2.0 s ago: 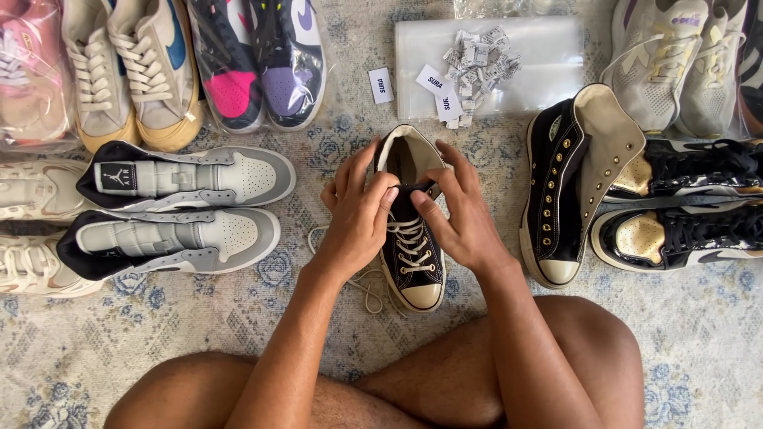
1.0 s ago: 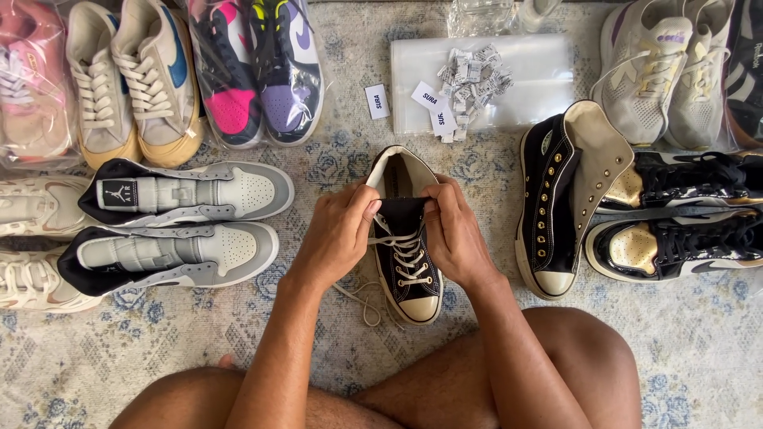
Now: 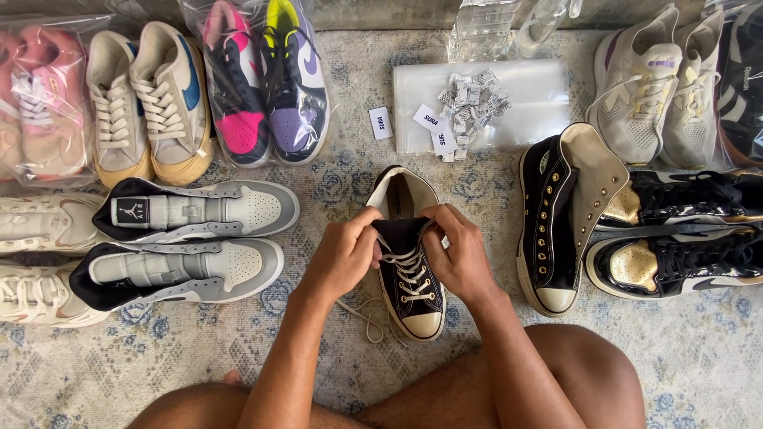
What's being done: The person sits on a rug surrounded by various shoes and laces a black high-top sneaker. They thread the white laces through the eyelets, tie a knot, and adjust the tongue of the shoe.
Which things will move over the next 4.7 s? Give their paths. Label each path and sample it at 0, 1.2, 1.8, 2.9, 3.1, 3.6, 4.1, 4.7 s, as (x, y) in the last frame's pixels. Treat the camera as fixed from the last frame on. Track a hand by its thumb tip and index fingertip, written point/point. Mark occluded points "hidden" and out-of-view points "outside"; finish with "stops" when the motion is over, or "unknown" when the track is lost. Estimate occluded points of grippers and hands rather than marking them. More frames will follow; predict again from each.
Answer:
left hand: (370, 230)/(386, 229) (379, 231)/(386, 228) (395, 238)/(385, 228) (386, 224)/(380, 225) (384, 224)/(374, 224) (384, 233)/(382, 227) (384, 221)/(370, 225) (381, 220)/(371, 229)
right hand: (431, 231)/(420, 221) (437, 227)/(428, 221) (430, 228)/(425, 224) (423, 212)/(422, 209) (429, 215)/(435, 221) (436, 218)/(440, 215) stops

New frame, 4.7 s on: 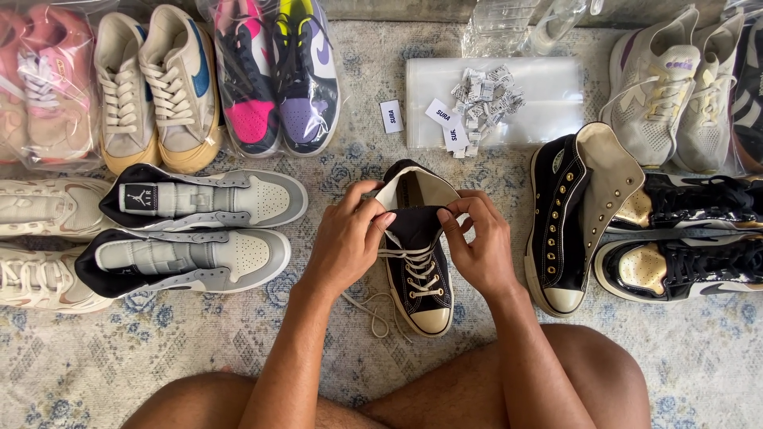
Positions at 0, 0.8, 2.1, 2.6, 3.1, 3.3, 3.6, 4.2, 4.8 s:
left hand: (390, 214)/(380, 223) (377, 226)/(387, 204) (386, 205)/(371, 194) (377, 207)/(376, 220) (376, 209)/(373, 221) (377, 206)/(374, 216) (385, 179)/(356, 177) (369, 184)/(358, 180) (371, 183)/(358, 176)
right hand: (442, 211)/(451, 214) (447, 215)/(451, 210) (460, 201)/(456, 186) (457, 204)/(453, 209) (452, 208)/(449, 216) (451, 207)/(449, 212) (470, 199)/(452, 201) (477, 192)/(453, 197) (443, 204)/(443, 193)

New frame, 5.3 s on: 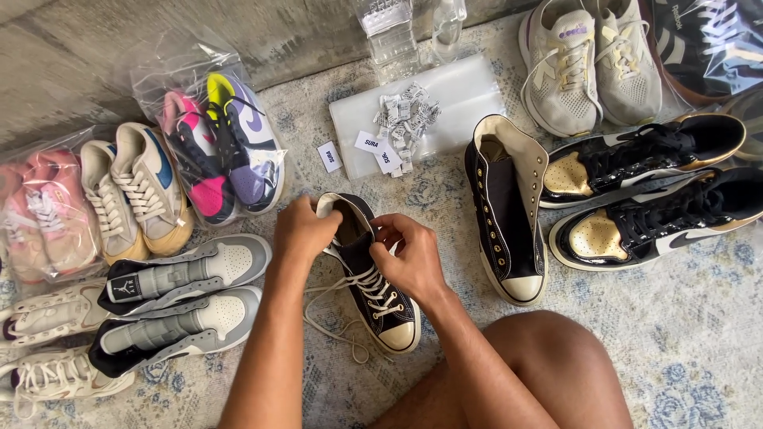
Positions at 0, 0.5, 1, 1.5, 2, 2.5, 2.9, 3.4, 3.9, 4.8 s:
white shoelace: (364, 290) (364, 290) (364, 290) (364, 290) (364, 290) (364, 290) (368, 290) (374, 313) (379, 310) (364, 421)
left hand: (333, 218)/(322, 216) (364, 219)/(352, 227) (375, 220)/(357, 221) (360, 261)/(346, 238) (355, 253)/(353, 242) (353, 301)/(329, 270) (358, 296)/(355, 299) (369, 343)/(370, 348) (403, 400)/(402, 395) outside
right hand: (378, 247)/(373, 229) (398, 262)/(391, 228) (399, 273)/(389, 236) (401, 272)/(393, 249) (400, 273)/(392, 252) (405, 264)/(397, 237) (401, 259)/(397, 236) (377, 283)/(399, 312) (375, 322)/(384, 332) (380, 333)/(388, 292)

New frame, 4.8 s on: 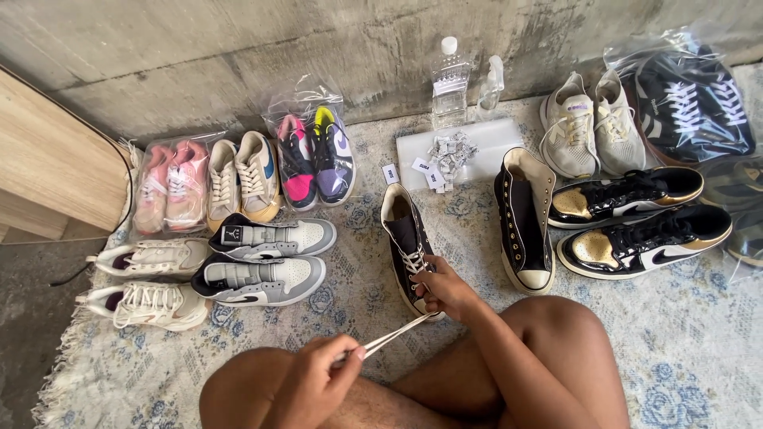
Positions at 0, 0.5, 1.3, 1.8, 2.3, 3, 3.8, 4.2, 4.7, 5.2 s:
white shoelace: (402, 329) (380, 287) (407, 269) (402, 279) (408, 273) (410, 266) (379, 288) (363, 293) (379, 292) (385, 272)
left hand: (361, 361)/(360, 366) (302, 301)/(300, 299) (408, 266)/(412, 276) (403, 244)/(410, 251) (408, 280)/(406, 286) (404, 282)/(410, 299) (302, 289)/(306, 312) (241, 289)/(251, 308) (323, 293)/(324, 307) (375, 275)/(377, 280)
right hand: (417, 279)/(423, 259) (446, 250)/(441, 242) (414, 284)/(407, 293) (401, 320)/(404, 335) (393, 344)/(404, 357) (421, 258)/(419, 282) (432, 256)/(430, 257) (434, 256)/(425, 259) (408, 255)/(416, 234) (392, 279)/(388, 280)

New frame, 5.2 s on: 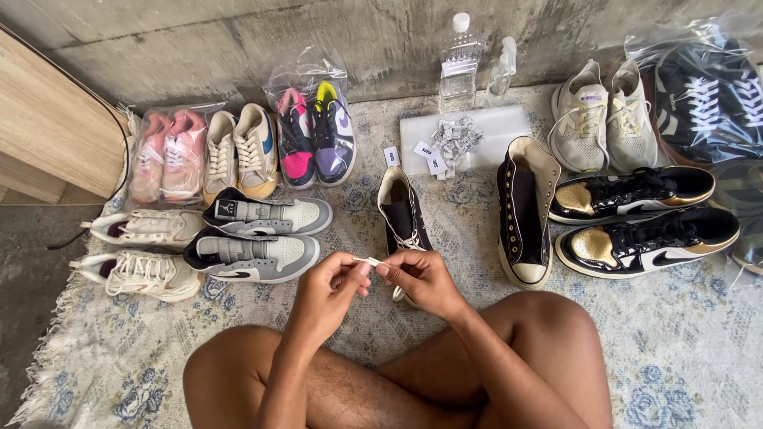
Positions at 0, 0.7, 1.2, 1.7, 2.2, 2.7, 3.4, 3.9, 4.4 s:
left hand: (364, 267)/(367, 272) (352, 262)/(357, 261) (356, 263)/(361, 261) (365, 264)/(368, 261) (361, 255)/(365, 256) (366, 251)/(369, 254) (366, 257)/(375, 244) stops
right hand: (383, 272)/(379, 272) (378, 276)/(374, 276) (371, 271)/(366, 261) (374, 275)/(365, 273) (378, 273)/(376, 259) (380, 270)/(375, 268) (384, 265)/(376, 277) (385, 267)/(380, 278) (377, 278)/(376, 268)

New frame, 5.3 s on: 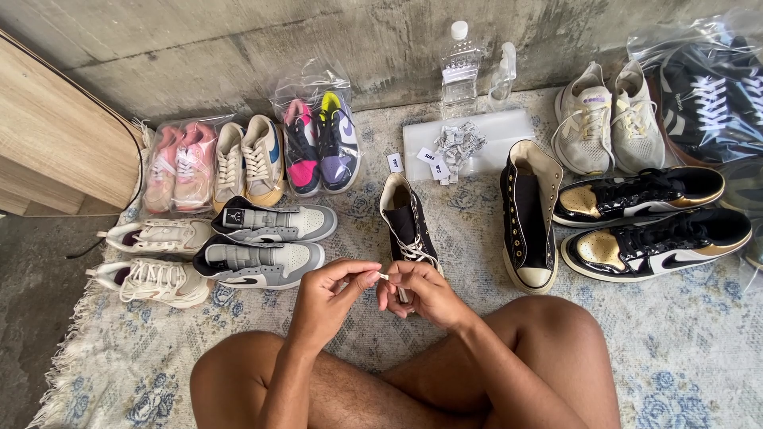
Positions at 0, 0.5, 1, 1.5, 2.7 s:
white shoelace: (385, 276) (385, 276) (383, 276) (386, 284) (360, 272)
left hand: (373, 277)/(379, 268) (371, 272)/(383, 265) (375, 287)/(379, 266) (377, 286)/(385, 277) (287, 265)/(294, 261)

